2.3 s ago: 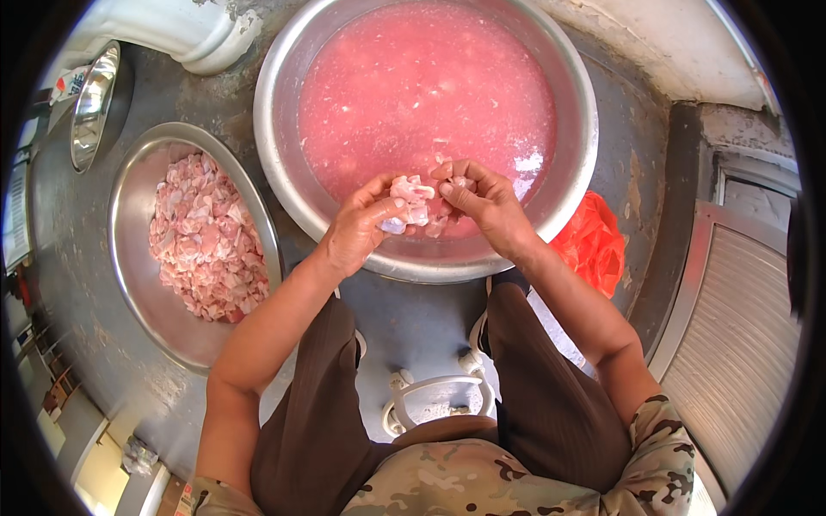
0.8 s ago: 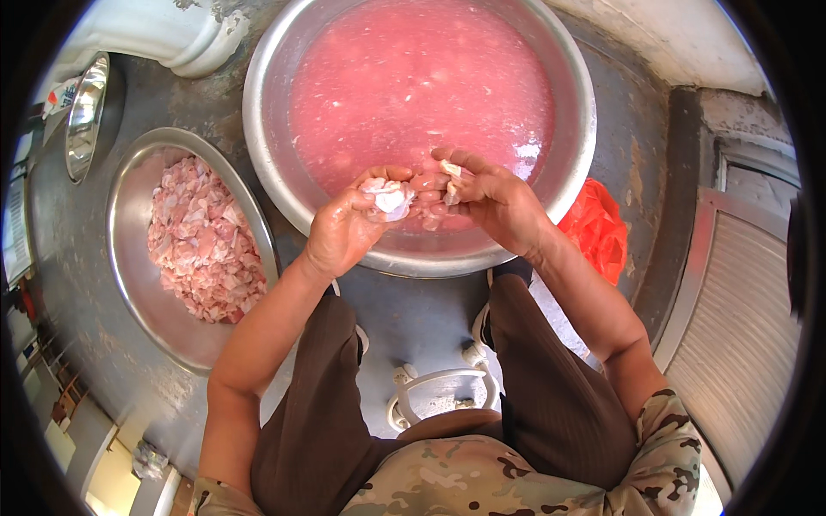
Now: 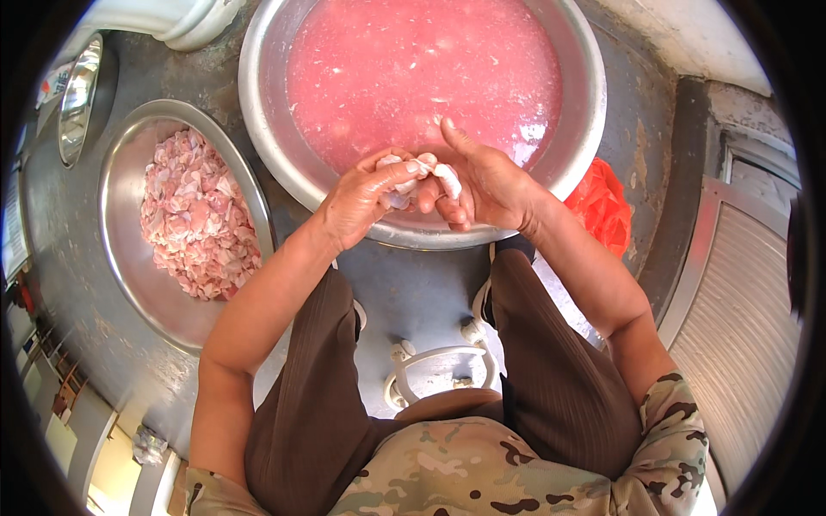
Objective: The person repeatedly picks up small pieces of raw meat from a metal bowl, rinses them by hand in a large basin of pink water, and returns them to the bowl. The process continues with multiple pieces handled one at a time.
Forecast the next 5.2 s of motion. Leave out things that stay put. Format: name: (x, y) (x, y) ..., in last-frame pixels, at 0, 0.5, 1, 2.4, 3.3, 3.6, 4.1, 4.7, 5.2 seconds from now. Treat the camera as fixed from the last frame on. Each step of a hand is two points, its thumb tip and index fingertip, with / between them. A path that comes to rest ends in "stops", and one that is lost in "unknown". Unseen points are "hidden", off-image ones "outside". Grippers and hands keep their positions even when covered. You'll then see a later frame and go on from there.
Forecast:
handful of raw meat pieces: (413, 178) (400, 172) (370, 176) (416, 161) (416, 160) (399, 155) (388, 159) (398, 160) (398, 151)
left hand: (413, 164)/(421, 166) (376, 156)/(385, 159) (343, 163)/(356, 162) (404, 148)/(419, 144) (408, 147)/(423, 149) (385, 136)/(408, 137) (367, 120)/(393, 139) (382, 146)/(412, 126) (397, 161)/(407, 128)
right hand: (452, 120)/(403, 167) (441, 139)/(428, 169) (439, 117)/(409, 166) (448, 146)/(436, 143) (426, 150)/(426, 140) (424, 156)/(425, 142) (413, 163)/(413, 150) (430, 163)/(419, 149) (445, 161)/(440, 154)

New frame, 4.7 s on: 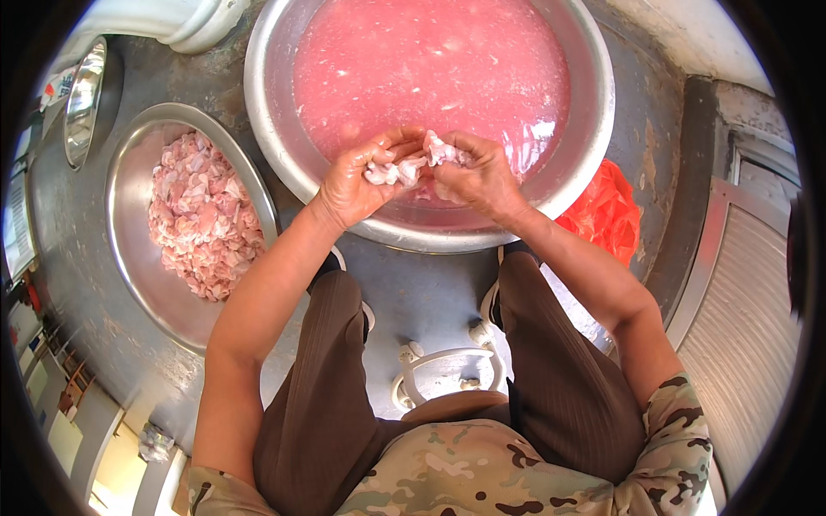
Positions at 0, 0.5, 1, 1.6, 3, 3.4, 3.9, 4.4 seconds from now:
handful of raw meat pieces: (407, 164) (407, 154) (400, 157) (407, 161) (428, 163) (426, 155) (422, 157) (410, 168)
left hand: (390, 149)/(420, 129) (405, 164)/(415, 131) (393, 141)/(412, 128) (404, 147)/(418, 136) (415, 155)/(423, 143) (409, 158)/(423, 134) (405, 143)/(422, 134) (399, 135)/(412, 141)
right hand: (438, 167)/(428, 152) (453, 164)/(449, 157) (460, 152)/(453, 154) (440, 172)/(437, 144) (442, 146)/(442, 147) (461, 134)/(457, 133) (463, 133)/(455, 136) (485, 125)/(455, 124)

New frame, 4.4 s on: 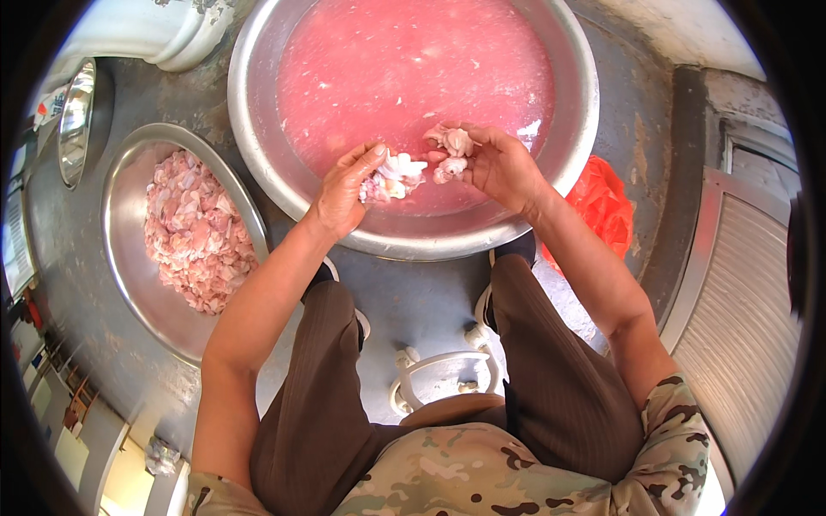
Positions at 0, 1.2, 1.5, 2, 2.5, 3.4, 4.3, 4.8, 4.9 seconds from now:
handful of raw meat pieces: (394, 177) (396, 172) (402, 175) (398, 181) (367, 172) hidden hidden hidden hidden
small clump of raw meat pieces: (450, 150) (444, 178) (443, 185) (433, 192) (437, 172) (404, 169) (417, 166) (429, 160) (426, 160)
left hand: (382, 145)/(395, 150) (393, 150)/(403, 147) (398, 148)/(408, 155) (397, 156)/(402, 161) (342, 153)/(356, 150) (378, 154)/(395, 148) (352, 150)/(367, 146) (421, 181)/(421, 158) (417, 178)/(420, 163)
right hand: (467, 130)/(438, 130) (424, 150)/(417, 145) (427, 148)/(418, 155) (412, 164)/(407, 155) (451, 166)/(430, 145) (422, 186)/(408, 178) (439, 146)/(425, 155) (442, 132)/(425, 140) (447, 129)/(432, 136)

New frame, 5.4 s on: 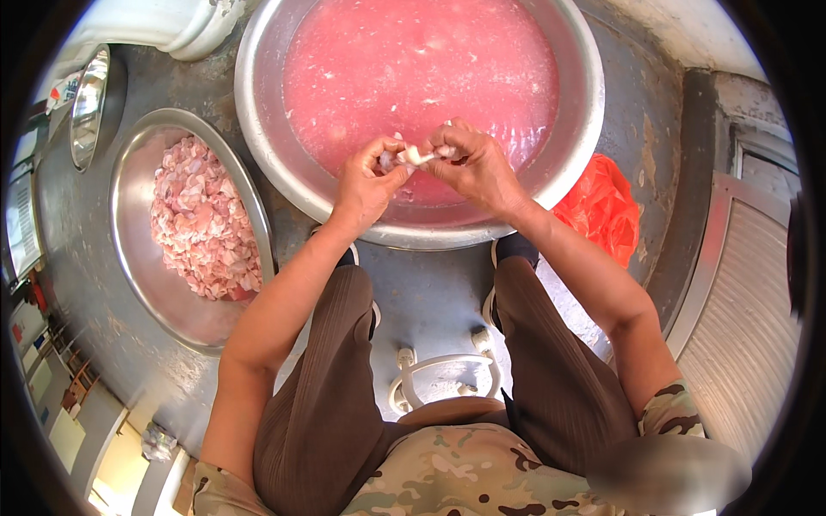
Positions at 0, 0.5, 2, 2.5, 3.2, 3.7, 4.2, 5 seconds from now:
handful of raw meat pieces: hidden hidden hidden hidden (439, 183) (437, 165) (437, 164) (413, 152)
left hand: (408, 165)/(408, 152) (397, 155)/(388, 135) (391, 143)/(403, 153) (167, 188)/(171, 185) (428, 175)/(430, 155) (418, 160)/(420, 155) (406, 151)/(419, 149) (363, 116)/(422, 136)
right hand: (430, 164)/(429, 152) (443, 158)/(439, 156) (444, 146)/(430, 142) (402, 181)/(385, 130) (441, 179)/(427, 163) (438, 165)/(428, 150) (430, 148)/(426, 154) (442, 128)/(436, 142)

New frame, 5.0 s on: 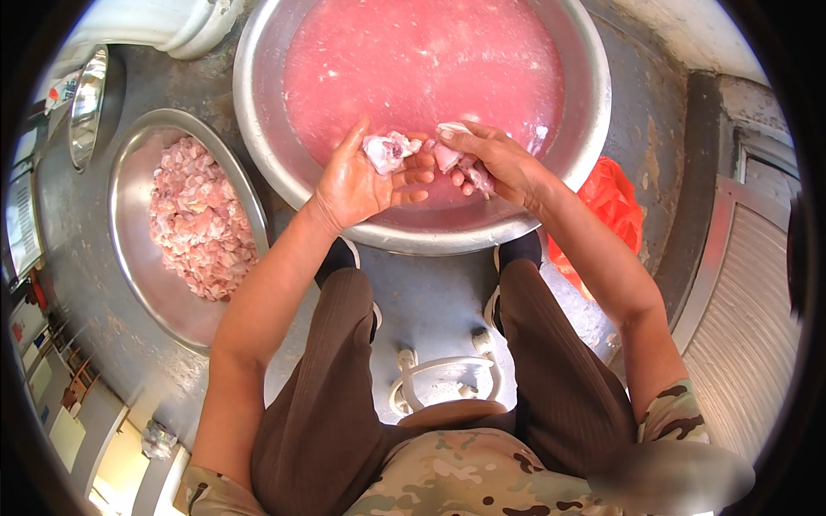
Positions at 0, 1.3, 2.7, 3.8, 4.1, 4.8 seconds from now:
handful of raw meat pieces: (416, 155) (410, 143) (387, 139) (387, 147) (380, 151) (390, 156)
left hand: (365, 118)/(426, 139) (405, 156)/(411, 132) (390, 144)/(391, 126) (374, 137)/(393, 122) (381, 149)/(394, 128) (387, 138)/(404, 135)
right hand: (446, 131)/(440, 144) (437, 153)/(426, 135) (416, 153)/(419, 147) (450, 122)/(458, 133) (441, 121)/(441, 129) (449, 108)/(432, 117)

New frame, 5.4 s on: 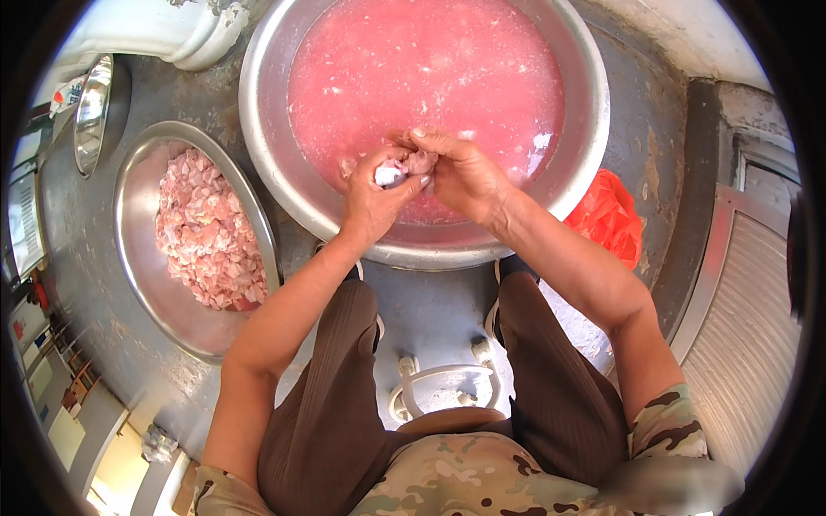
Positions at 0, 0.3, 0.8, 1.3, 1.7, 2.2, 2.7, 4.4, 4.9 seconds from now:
handful of raw meat pieces: (400, 169) (414, 181) (384, 170) (376, 169) (368, 162) (379, 203) (378, 183) (146, 229) hidden
left hand: (424, 178)/(413, 162) (416, 192)/(415, 180) (384, 154)/(387, 154) (361, 157)/(376, 142) (359, 152)/(375, 144) (378, 161)/(399, 174) (388, 167)/(397, 161) (166, 217)/(151, 198) (383, 149)/(393, 143)
right hand: (424, 129)/(401, 139) (435, 121)/(418, 129) (445, 127)/(431, 131) (430, 140)/(421, 145) (390, 222)/(392, 215) (419, 142)/(416, 148) (426, 150)/(420, 156) (455, 134)/(472, 111) (402, 167)/(400, 181)

